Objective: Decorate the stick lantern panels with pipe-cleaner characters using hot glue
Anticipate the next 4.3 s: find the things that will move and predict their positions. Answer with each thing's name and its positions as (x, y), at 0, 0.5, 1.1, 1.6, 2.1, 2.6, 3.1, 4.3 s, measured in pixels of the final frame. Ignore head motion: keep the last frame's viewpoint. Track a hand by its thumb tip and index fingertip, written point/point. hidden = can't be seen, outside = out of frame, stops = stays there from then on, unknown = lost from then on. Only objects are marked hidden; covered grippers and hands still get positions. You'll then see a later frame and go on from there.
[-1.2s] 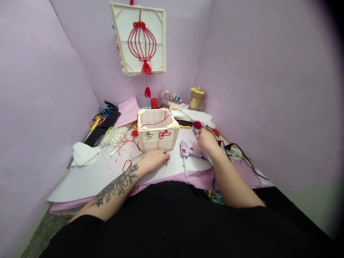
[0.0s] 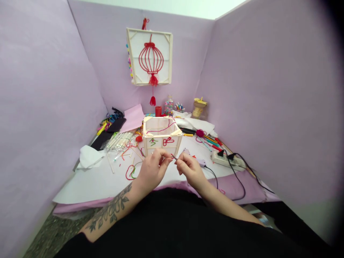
red-handled thread snips: (176, 159) (176, 160) (170, 169) stops
left hand: (169, 159)/(167, 158) (168, 159)/(166, 158) (164, 159)/(157, 155) (165, 157)/(163, 153) (168, 158)/(168, 159) (172, 159)/(165, 154) (169, 160)/(169, 162) (168, 159)/(168, 163)
right hand: (176, 160)/(179, 166) (175, 162)/(179, 168) (169, 166)/(167, 162) (171, 159)/(173, 163) (169, 160)/(169, 163) (170, 157)/(172, 160) (173, 154)/(173, 158) (169, 158)/(171, 160)

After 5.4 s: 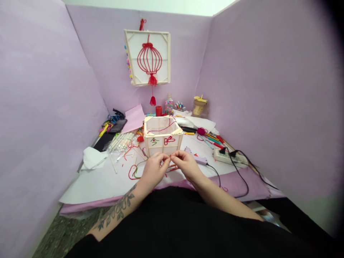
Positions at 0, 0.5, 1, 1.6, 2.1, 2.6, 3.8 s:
short red pipe-cleaner piece: (170, 157) (168, 152) (166, 149) (164, 150) stops
left hand: (169, 159)/(169, 162) (162, 156)/(163, 158) (158, 156)/(160, 158) (157, 157)/(159, 158) (157, 157)/(159, 157) (157, 158)/(158, 158) (157, 159)/(159, 161)
right hand: (170, 157)/(172, 159) (174, 149)/(174, 151) (173, 143)/(173, 144) (172, 142)/(171, 144) (173, 143)/(172, 145) (175, 149)/(174, 149) (172, 144)/(171, 145)

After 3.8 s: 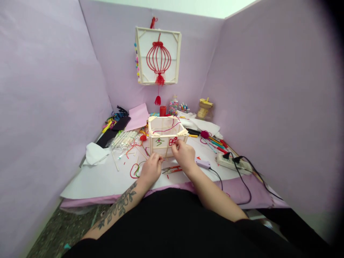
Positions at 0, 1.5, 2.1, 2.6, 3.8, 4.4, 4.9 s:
lilac hot glue gun: (201, 163) (201, 163) (201, 163) (201, 163) hidden (218, 139) (212, 137)
short red pipe-cleaner piece: (167, 152) (150, 149) (153, 150) (153, 149) (154, 151) (155, 141) (155, 140)
left hand: (160, 160)/(162, 161) (150, 150)/(152, 148) (152, 151)/(155, 150) (153, 151)/(155, 150) (155, 152)/(157, 152) (156, 142)/(157, 143) (155, 141)/(156, 141)
right hand: (175, 145)/(175, 146) (175, 165)/(173, 166) (177, 164)/(173, 167) (179, 164)/(175, 167) unknown

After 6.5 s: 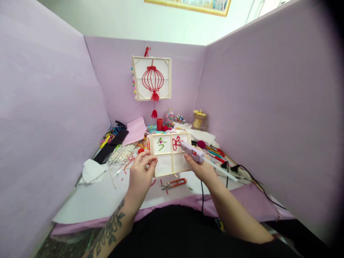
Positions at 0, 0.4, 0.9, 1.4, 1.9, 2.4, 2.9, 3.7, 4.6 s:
lilac hot glue gun: (193, 152) (193, 153) (193, 154) (193, 155) (193, 156) (193, 157) (193, 158) (196, 159) (193, 173)
right hand: (185, 154)/(187, 154) (186, 155)/(188, 155) (186, 156)/(188, 156) (186, 157)/(190, 159) (186, 158)/(190, 160) (186, 159)/(190, 161) (186, 161)/(191, 162) (190, 162)/(188, 161) (197, 168)/(195, 166)

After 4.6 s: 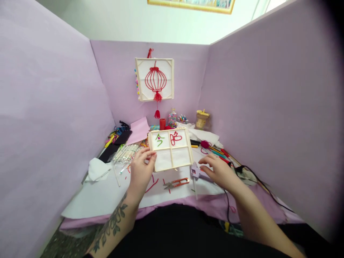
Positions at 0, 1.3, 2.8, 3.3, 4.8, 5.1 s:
short red pipe-cleaner piece: (154, 153) (179, 143) (177, 140) (177, 142) stops
right hand: (199, 168)/(196, 166) (180, 142)/(181, 143) (178, 139)/(178, 140) (181, 144)/(177, 143) stops

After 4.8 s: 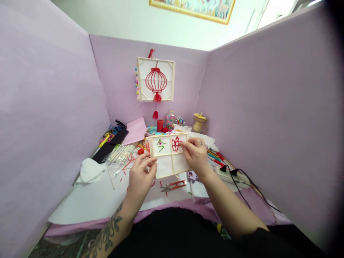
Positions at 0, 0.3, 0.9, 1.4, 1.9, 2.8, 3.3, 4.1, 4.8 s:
right hand: (183, 145)/(179, 144) (183, 146)/(178, 144) (183, 145)/(179, 144) (183, 149)/(178, 148) (182, 150)/(178, 149) (185, 150)/(181, 151) stops

